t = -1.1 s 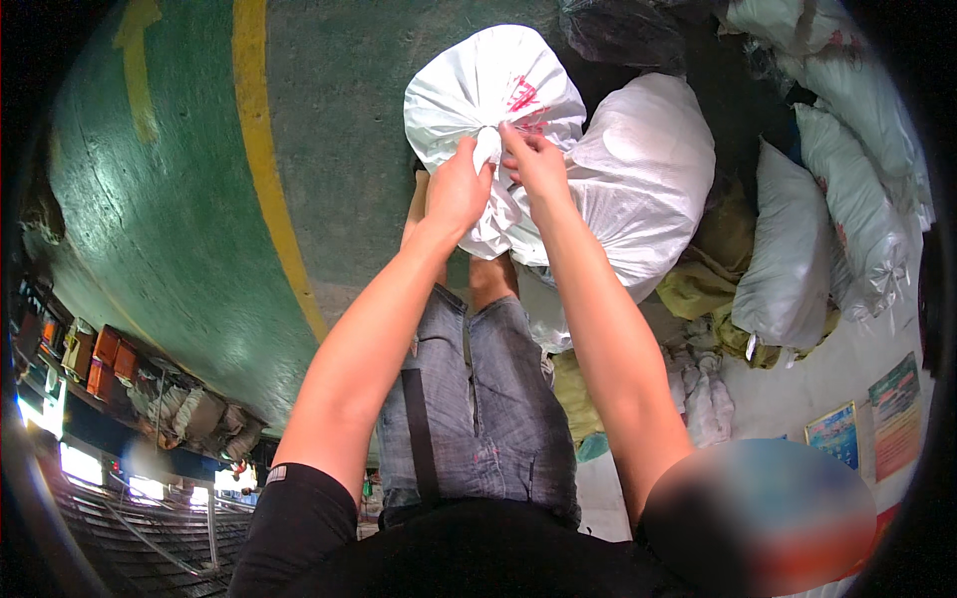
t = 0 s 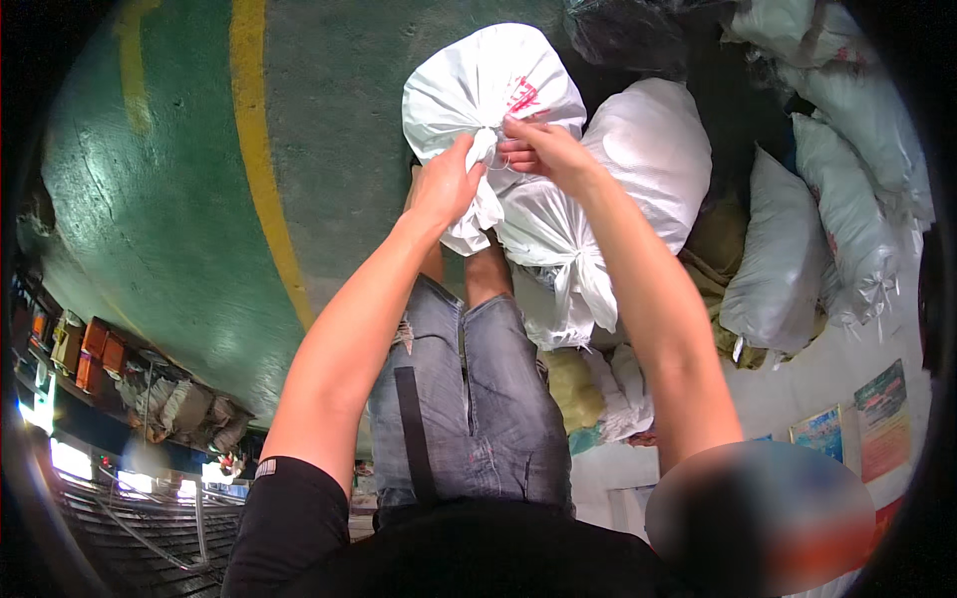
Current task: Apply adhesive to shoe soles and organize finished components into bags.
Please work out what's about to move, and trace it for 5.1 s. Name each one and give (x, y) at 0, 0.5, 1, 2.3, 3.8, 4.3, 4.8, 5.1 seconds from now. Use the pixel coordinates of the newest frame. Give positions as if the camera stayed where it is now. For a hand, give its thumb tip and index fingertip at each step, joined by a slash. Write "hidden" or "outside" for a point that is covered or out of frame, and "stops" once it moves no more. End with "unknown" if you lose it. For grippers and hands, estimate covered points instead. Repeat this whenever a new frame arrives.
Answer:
white woven sack with red print: (490, 111) (501, 109) (499, 110) (494, 113) (474, 93) (465, 96) (464, 111) (459, 116)
left hand: (489, 166)/(477, 146) (494, 164)/(481, 140) (486, 150)/(478, 132) (483, 140)/(489, 134) (520, 117)/(534, 106) (472, 121)/(487, 108) (418, 154)/(449, 161) (429, 153)/(466, 156)
right hand: (511, 117)/(513, 127) (514, 140)/(516, 134) (525, 150)/(514, 142) (537, 174)/(530, 158) (488, 150)/(492, 148) (547, 181)/(546, 181) (575, 160)/(578, 160) (548, 100)/(539, 90)

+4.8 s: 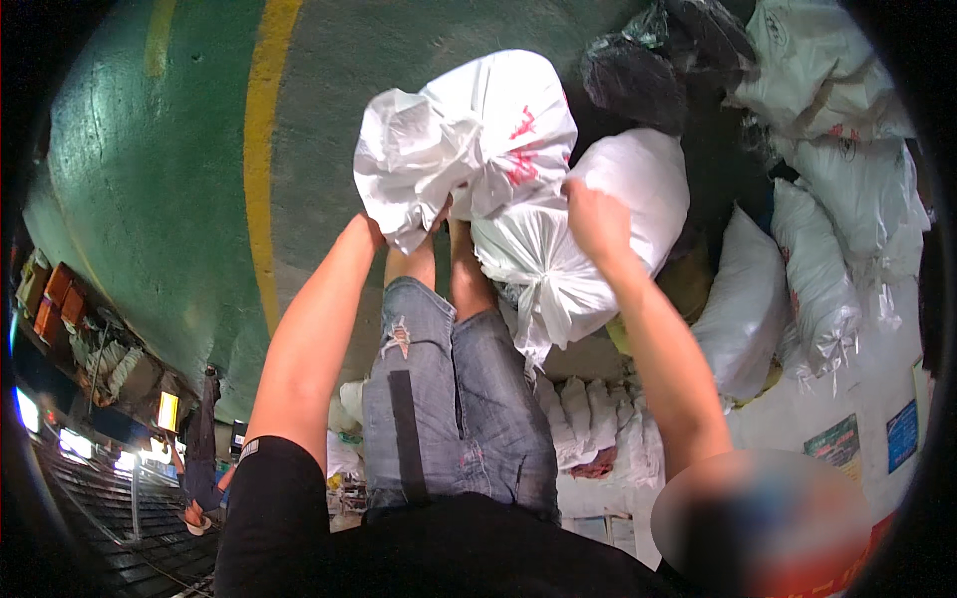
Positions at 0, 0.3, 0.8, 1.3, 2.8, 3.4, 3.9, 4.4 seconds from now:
white woven sack with red print: (478, 135) (476, 139) (485, 139) (484, 141) (504, 133) (495, 120) (504, 138) (497, 120)
left hand: (429, 167)/(454, 178) (441, 167)/(474, 178) (434, 159)/(472, 173) (430, 156)/(463, 173) (517, 192)/(519, 187) (478, 212)/(485, 189) (483, 178)/(491, 171) (540, 208)/(550, 193)
right hand: (569, 197)/(571, 198) (560, 141)/(554, 130) (535, 133)/(533, 139) (521, 163)/(518, 156) (405, 173)/(407, 162) (440, 161)/(450, 164) (547, 79)/(547, 90) (410, 241)/(410, 236)

